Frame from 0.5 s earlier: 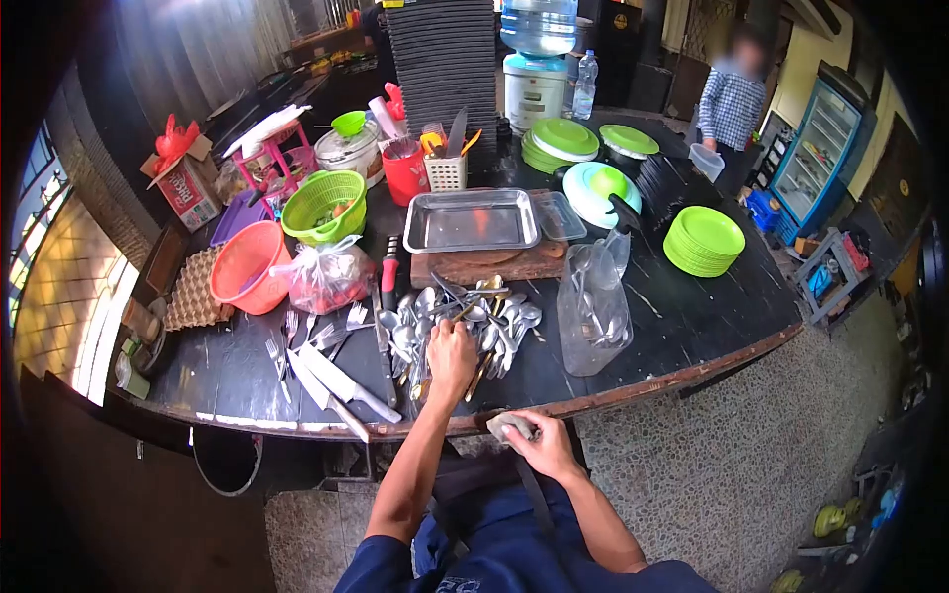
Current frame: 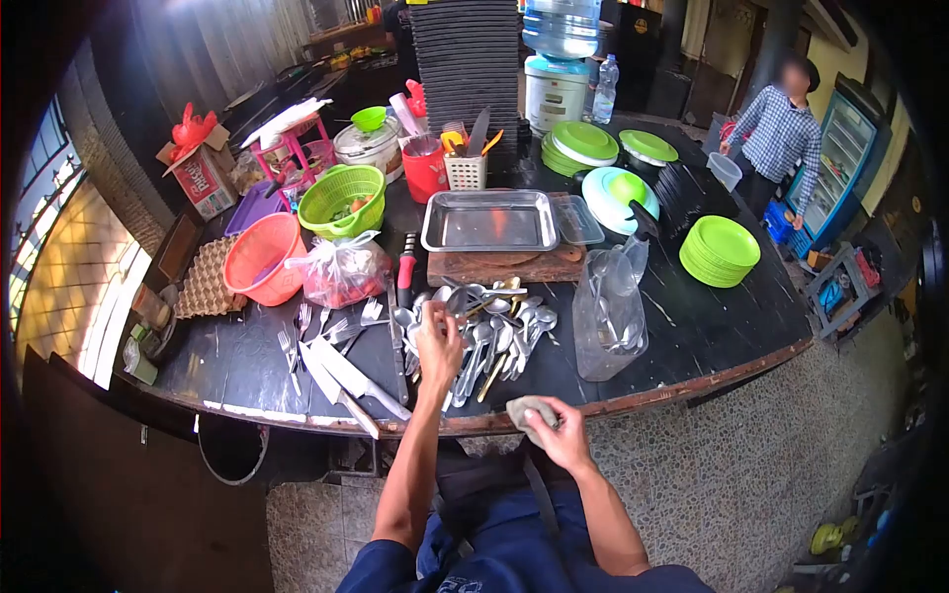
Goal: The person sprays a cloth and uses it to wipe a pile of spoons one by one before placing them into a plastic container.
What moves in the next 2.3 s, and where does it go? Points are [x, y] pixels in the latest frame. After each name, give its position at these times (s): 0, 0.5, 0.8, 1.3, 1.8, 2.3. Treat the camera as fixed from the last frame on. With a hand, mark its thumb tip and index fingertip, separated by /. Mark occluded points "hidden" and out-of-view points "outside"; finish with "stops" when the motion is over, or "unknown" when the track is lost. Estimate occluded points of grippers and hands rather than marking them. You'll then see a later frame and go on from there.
grey wiping cloth: [529, 414] [527, 372] [527, 371] [528, 398] [546, 377] [531, 386]
metal spoon: [434, 313] [511, 363] [517, 365] [518, 361] [522, 366] [508, 370]
left hand: [448, 313]/[445, 306] [510, 378]/[513, 355] [517, 378]/[518, 357] [501, 360]/[516, 365] [518, 370]/[507, 370] [510, 370]/[506, 357]
right hand: [529, 413]/[530, 401] [530, 381]/[512, 360] [535, 377]/[519, 352] [535, 395]/[512, 375] [540, 368]/[530, 347] [515, 380]/[516, 366]

